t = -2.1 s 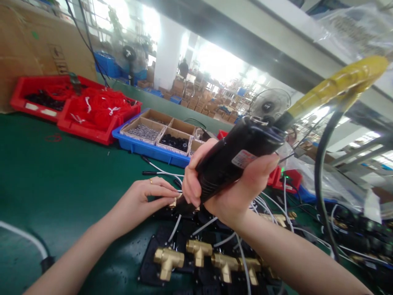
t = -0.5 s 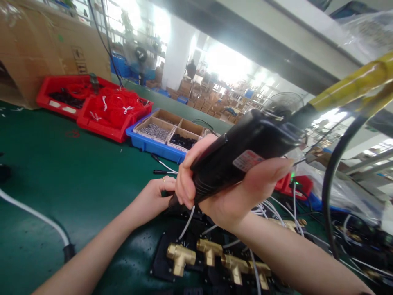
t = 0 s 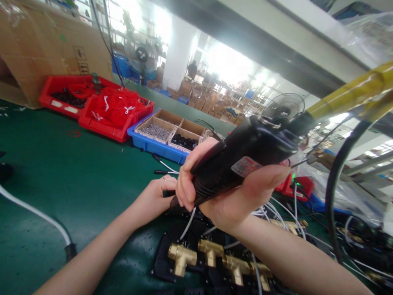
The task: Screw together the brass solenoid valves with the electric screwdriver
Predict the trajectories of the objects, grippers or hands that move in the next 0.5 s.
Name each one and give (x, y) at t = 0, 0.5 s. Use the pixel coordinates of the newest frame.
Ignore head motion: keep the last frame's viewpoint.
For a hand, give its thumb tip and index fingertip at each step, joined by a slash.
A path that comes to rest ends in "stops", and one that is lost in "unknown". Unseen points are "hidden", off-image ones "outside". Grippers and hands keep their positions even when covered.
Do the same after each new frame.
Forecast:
black electric screwdriver: (236, 161) (228, 156)

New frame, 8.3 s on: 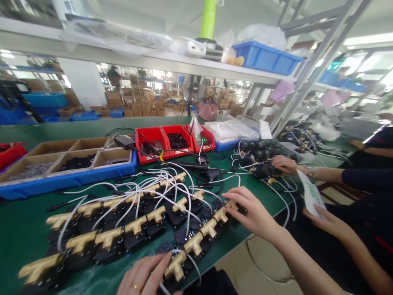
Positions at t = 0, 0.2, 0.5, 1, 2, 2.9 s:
right hand: (228, 205)/(223, 196) (214, 202)/(208, 192) (190, 201)/(191, 193) (181, 204)/(184, 196) (185, 192)/(187, 190) (191, 199)/(190, 193)

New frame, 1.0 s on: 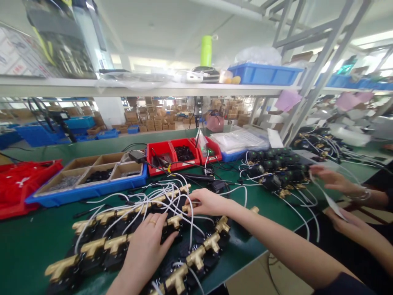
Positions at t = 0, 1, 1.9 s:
left hand: (172, 229)/(168, 218) (179, 218)/(189, 209) (187, 217)/(198, 209)
right hand: (187, 216)/(190, 208) (190, 203)/(192, 201) (194, 211)/(194, 204)

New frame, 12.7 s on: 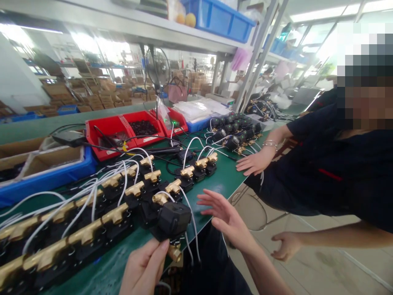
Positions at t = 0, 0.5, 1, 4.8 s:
brass solenoid valve with black housing and white cable: (174, 227) (184, 219) (187, 198) (147, 248)
left hand: (168, 241)/(164, 267) (171, 237)/(171, 256) (164, 219)/(161, 203) unknown
right hand: (212, 216)/(205, 190) (180, 238)/(181, 199) (195, 187)/(191, 182) (136, 272)/(150, 211)

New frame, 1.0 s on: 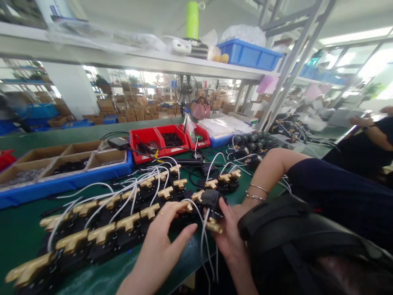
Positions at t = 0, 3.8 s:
brass solenoid valve with black housing and white cable: (211, 208) (176, 246)
right hand: (221, 198)/(214, 193) (167, 265)/(178, 212)

